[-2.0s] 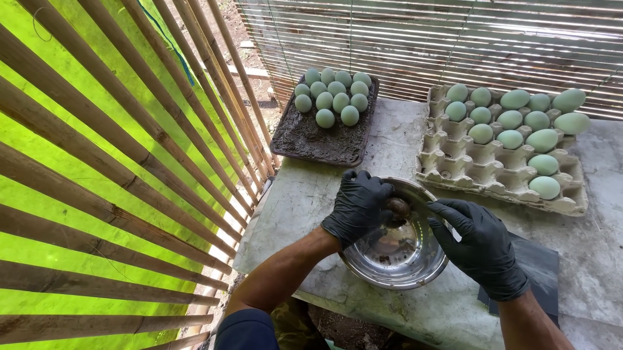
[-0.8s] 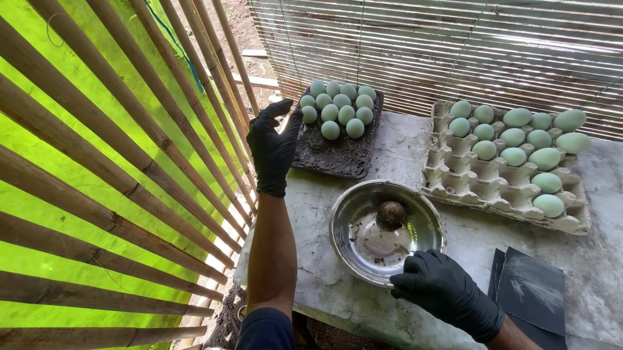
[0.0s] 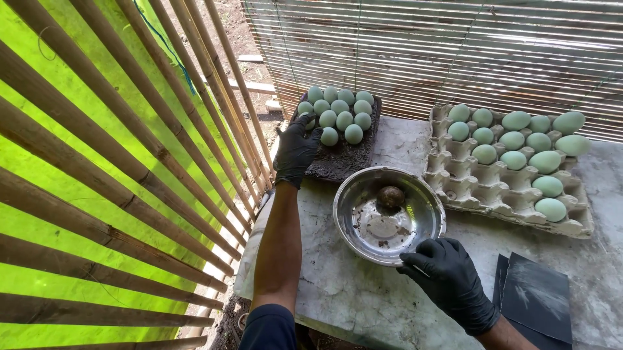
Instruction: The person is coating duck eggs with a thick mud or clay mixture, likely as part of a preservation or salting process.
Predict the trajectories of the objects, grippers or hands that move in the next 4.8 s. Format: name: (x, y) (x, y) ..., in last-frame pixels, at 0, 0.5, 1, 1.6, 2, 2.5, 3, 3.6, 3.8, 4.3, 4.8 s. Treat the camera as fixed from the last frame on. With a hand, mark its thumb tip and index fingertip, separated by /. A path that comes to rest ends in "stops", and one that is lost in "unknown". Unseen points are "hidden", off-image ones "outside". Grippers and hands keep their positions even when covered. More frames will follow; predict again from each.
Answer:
duck egg: (329, 137) (329, 137) (333, 135) (338, 148) (340, 155) (332, 160) (326, 157) (318, 161) (319, 152) (318, 152) (337, 143)
left hand: (321, 129)/(315, 113) (333, 135)/(329, 122) (333, 135)/(327, 128) (341, 141)/(337, 141) (344, 149)/(347, 136) (333, 165)/(327, 151) (327, 165)/(327, 152) (317, 165)/(320, 159) (315, 153)/(318, 140) (301, 156)/(308, 146) (335, 139)/(329, 139)
right hand: (399, 269)/(403, 254) (399, 278)/(404, 252) (418, 264)/(424, 240) (424, 258)/(428, 239) (427, 255)/(429, 238) (432, 252)/(437, 237) stops

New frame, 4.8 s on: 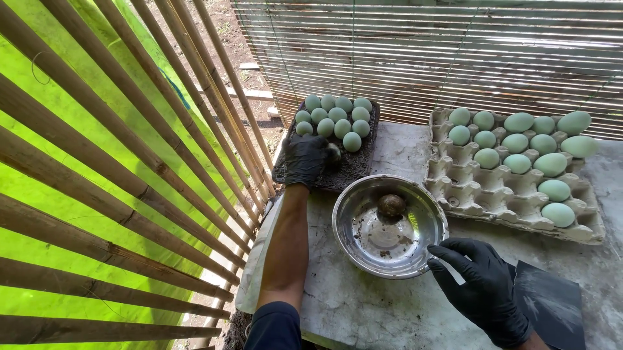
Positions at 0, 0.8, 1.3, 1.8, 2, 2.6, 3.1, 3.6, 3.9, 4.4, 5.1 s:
duck egg: (332, 153) (341, 164) hidden hidden hidden hidden (297, 170) (296, 168) (302, 160) (316, 159) (327, 161)
left hand: (332, 148)/(325, 148) (349, 155)/(343, 164) (341, 169)/(330, 151) (340, 165)/(323, 128) (324, 159)/(310, 131) (320, 152)/(310, 152) (299, 170)/(300, 169) (297, 164)/(292, 171) (299, 152)/(307, 142) (313, 153)/(316, 145) (333, 156)/(329, 165)
right hand: (432, 261)/(434, 246) (430, 263)/(432, 248) (430, 262)/(432, 248) (430, 263)/(432, 246) (429, 263)/(432, 247) (429, 263)/(432, 247) (429, 263)/(431, 244) (419, 276)/(414, 253) (428, 267)/(425, 246) (433, 277)/(433, 253) (433, 276)/(432, 254)

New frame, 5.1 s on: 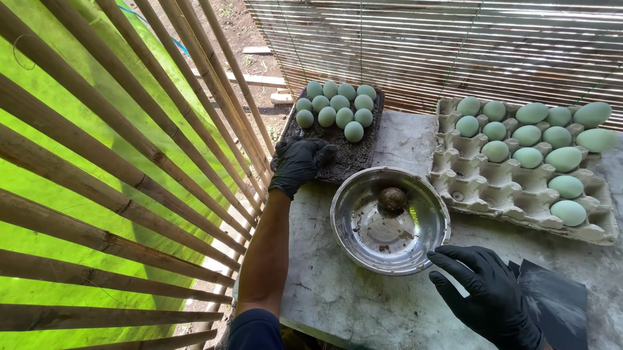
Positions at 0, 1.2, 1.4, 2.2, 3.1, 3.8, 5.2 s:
duck egg: (327, 153) (334, 157) (339, 159) (343, 162) (349, 158) (346, 154) (343, 153)
left hand: (333, 147)/(329, 156) (331, 149)/(327, 153) (338, 156)/(340, 160) (338, 152)/(342, 147) (350, 156)/(345, 153) (348, 154)/(339, 144) (345, 165)/(338, 142)

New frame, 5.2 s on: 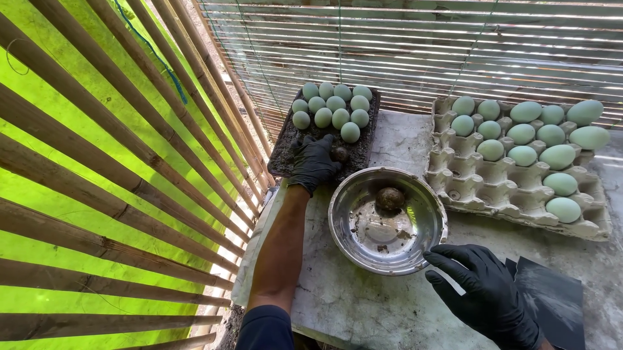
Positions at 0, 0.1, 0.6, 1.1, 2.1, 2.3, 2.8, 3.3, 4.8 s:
left hand: (342, 166)/(334, 142) (344, 166)/(331, 146) (335, 144)/(327, 134) (334, 148)/(333, 144) (346, 166)/(325, 156) (340, 162)/(321, 150) (333, 146)/(329, 144) (347, 160)/(330, 164) (339, 163)/(323, 154)

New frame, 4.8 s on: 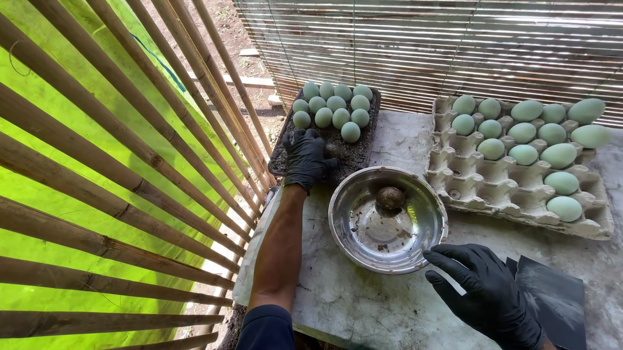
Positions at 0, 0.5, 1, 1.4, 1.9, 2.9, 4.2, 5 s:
duck egg: (328, 152) (313, 144) (316, 149) (327, 155) (334, 160) (326, 153) (331, 149) (330, 163)
left hand: (339, 163)/(323, 154) (324, 160)/(307, 144) (305, 148)/(297, 149) (323, 140)/(312, 147) (334, 137)/(326, 149) (327, 149)/(324, 139) (338, 148)/(339, 143) (337, 154)/(322, 153)

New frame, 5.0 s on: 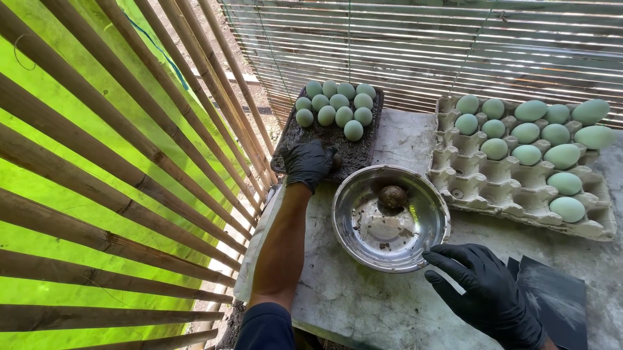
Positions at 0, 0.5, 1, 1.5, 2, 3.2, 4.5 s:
duck egg: (333, 161) (342, 165) (335, 155) (343, 154) (342, 163) (337, 162) (348, 161)
left hand: (340, 153)/(325, 151) (340, 147)/(334, 154) (328, 149)/(316, 129) (348, 147)/(352, 142) (353, 165)/(331, 158) (340, 165)/(330, 162) (356, 176)/(354, 156)

